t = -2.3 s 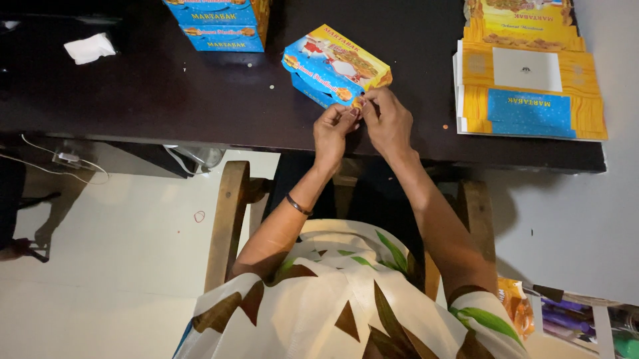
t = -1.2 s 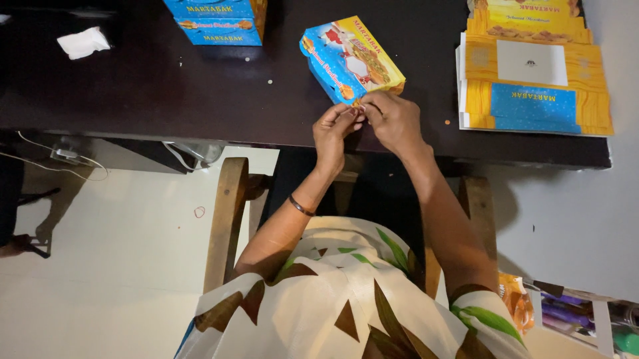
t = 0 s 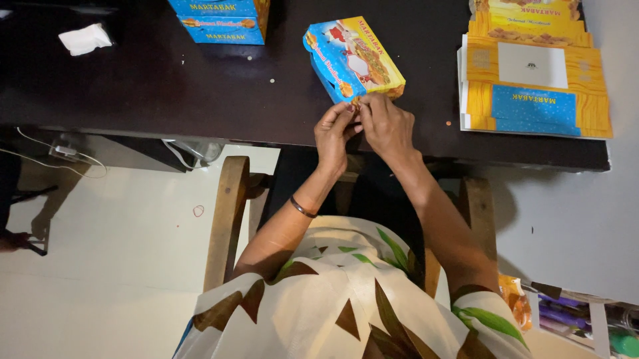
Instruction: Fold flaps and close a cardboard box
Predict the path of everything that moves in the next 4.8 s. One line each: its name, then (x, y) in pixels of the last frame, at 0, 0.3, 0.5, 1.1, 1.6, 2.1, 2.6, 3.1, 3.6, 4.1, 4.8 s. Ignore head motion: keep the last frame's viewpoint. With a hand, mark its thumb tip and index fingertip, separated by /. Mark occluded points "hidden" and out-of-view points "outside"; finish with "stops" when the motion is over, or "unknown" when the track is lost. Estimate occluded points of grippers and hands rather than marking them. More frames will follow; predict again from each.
left hand: (351, 110)/(353, 104) (348, 110)/(353, 103) (351, 108)/(354, 101) (350, 113)/(347, 106) (352, 116)/(350, 110) (351, 114)/(353, 108) (347, 109)/(352, 108) (355, 112)/(355, 110) (359, 115)/(359, 111) (362, 113)/(363, 105) (361, 108)/(366, 106)
right hand: (362, 106)/(364, 101) (363, 105)/(366, 100) (363, 105)/(366, 101) (360, 110)/(362, 104) (360, 110)/(362, 107) (360, 109)/(359, 106) (369, 117)/(373, 113) (361, 110)/(370, 119) (367, 111)/(377, 122) (373, 102)/(381, 114) (380, 115)/(390, 111)

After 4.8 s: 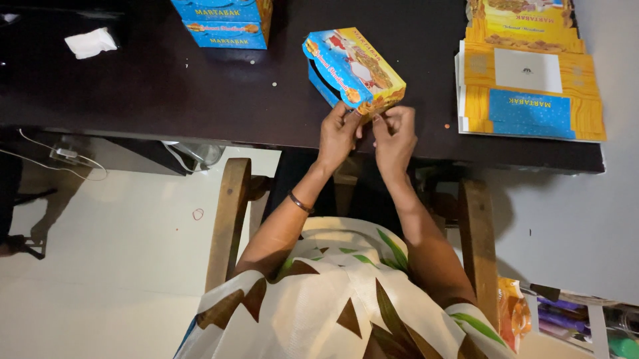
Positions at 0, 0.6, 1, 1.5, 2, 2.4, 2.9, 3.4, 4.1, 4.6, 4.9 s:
left hand: (359, 111)/(364, 110) (364, 116)/(366, 110) (363, 115)/(365, 116) (360, 114)/(360, 110) (364, 116)/(365, 110) (365, 116)/(366, 110) (368, 115)/(367, 105) (365, 113)/(367, 107) (365, 114)/(366, 111) (347, 109)/(349, 100) (320, 67)/(313, 59)
right hand: (378, 118)/(388, 114) (377, 111)/(371, 108) (371, 112)/(370, 109) (374, 113)/(373, 115) (371, 112)/(376, 119) (372, 114)/(380, 122) (375, 112)/(379, 120) (376, 112)/(379, 118) (377, 110)/(379, 117) (366, 109)/(373, 114) (363, 108)/(372, 114)

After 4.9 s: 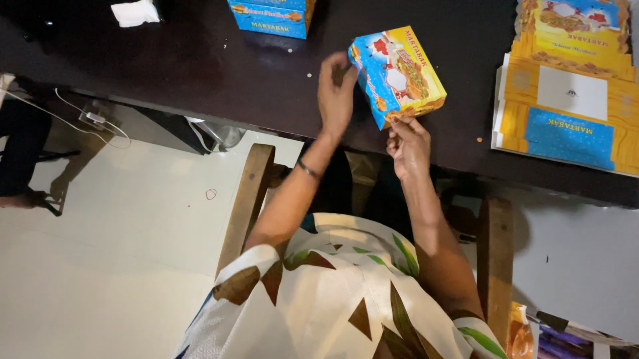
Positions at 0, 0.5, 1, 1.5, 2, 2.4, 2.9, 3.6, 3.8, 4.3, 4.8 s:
blue and yellow Martabak cardboard box: (397, 76) (403, 75) (404, 77) (408, 82) stops
left hand: (354, 70)/(348, 61) (371, 59)/(365, 49) (364, 81)/(357, 73) (374, 93)/(363, 82) (371, 97)/(359, 83) (377, 103)/(370, 87) (371, 101)/(360, 88) (365, 95)/(361, 89) (364, 100)/(361, 88) (362, 101)/(354, 83) (368, 107)/(363, 86)
right hand: (391, 117)/(400, 124) (411, 122)/(411, 119) (429, 118)/(436, 114) (426, 109)/(432, 89) (424, 110)/(427, 93) (424, 108)/(425, 95) (434, 104)/(451, 74) (436, 107)/(441, 86) (435, 106)/(438, 90) (436, 104)/(440, 90) (443, 102)/(447, 81)

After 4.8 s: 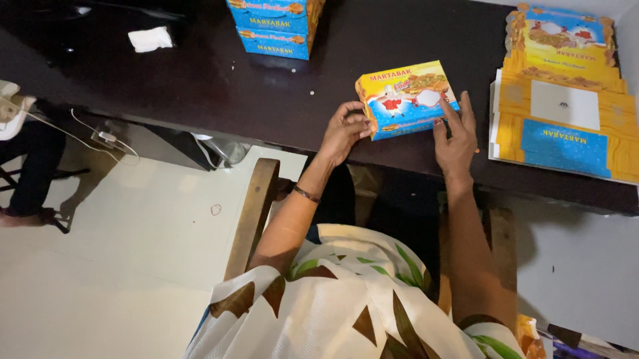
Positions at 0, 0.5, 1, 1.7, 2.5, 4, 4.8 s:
left hand: (368, 124)/(363, 105) (369, 125)/(366, 110) (369, 126)/(367, 113) (370, 121)/(372, 113) (376, 123)/(383, 114) (383, 134)/(384, 129) (386, 130)/(379, 128)
right hand: (440, 119)/(443, 100) (440, 120)/(444, 98) (447, 124)/(447, 98) (397, 141)/(403, 130) (390, 126)/(387, 128) (390, 138)/(388, 136) (391, 137)/(384, 138)

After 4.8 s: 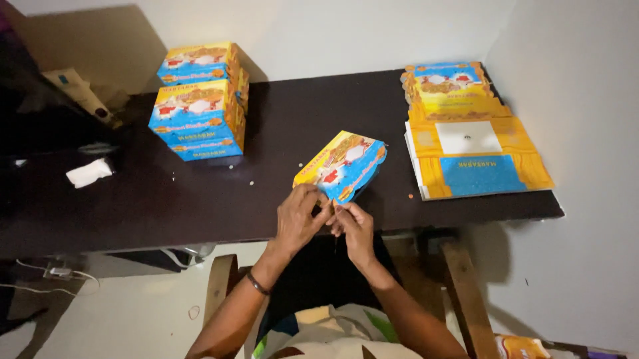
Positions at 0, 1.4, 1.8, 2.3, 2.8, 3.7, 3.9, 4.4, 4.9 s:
blue and yellow Martabak cardboard box: (341, 168) (342, 163) (347, 160) (348, 156) (350, 158) stops
left hand: (329, 204)/(322, 204) (327, 201)/(326, 200) (331, 196)/(329, 194) (341, 192)/(338, 191) stops
right hand: (338, 207)/(333, 209) (337, 207)/(331, 206) (339, 203)/(337, 204) (350, 203)/(349, 205) (349, 203)/(345, 200) (355, 197)/(355, 198) (358, 196)/(358, 198) (359, 194)/(354, 194) (356, 200)/(355, 199)

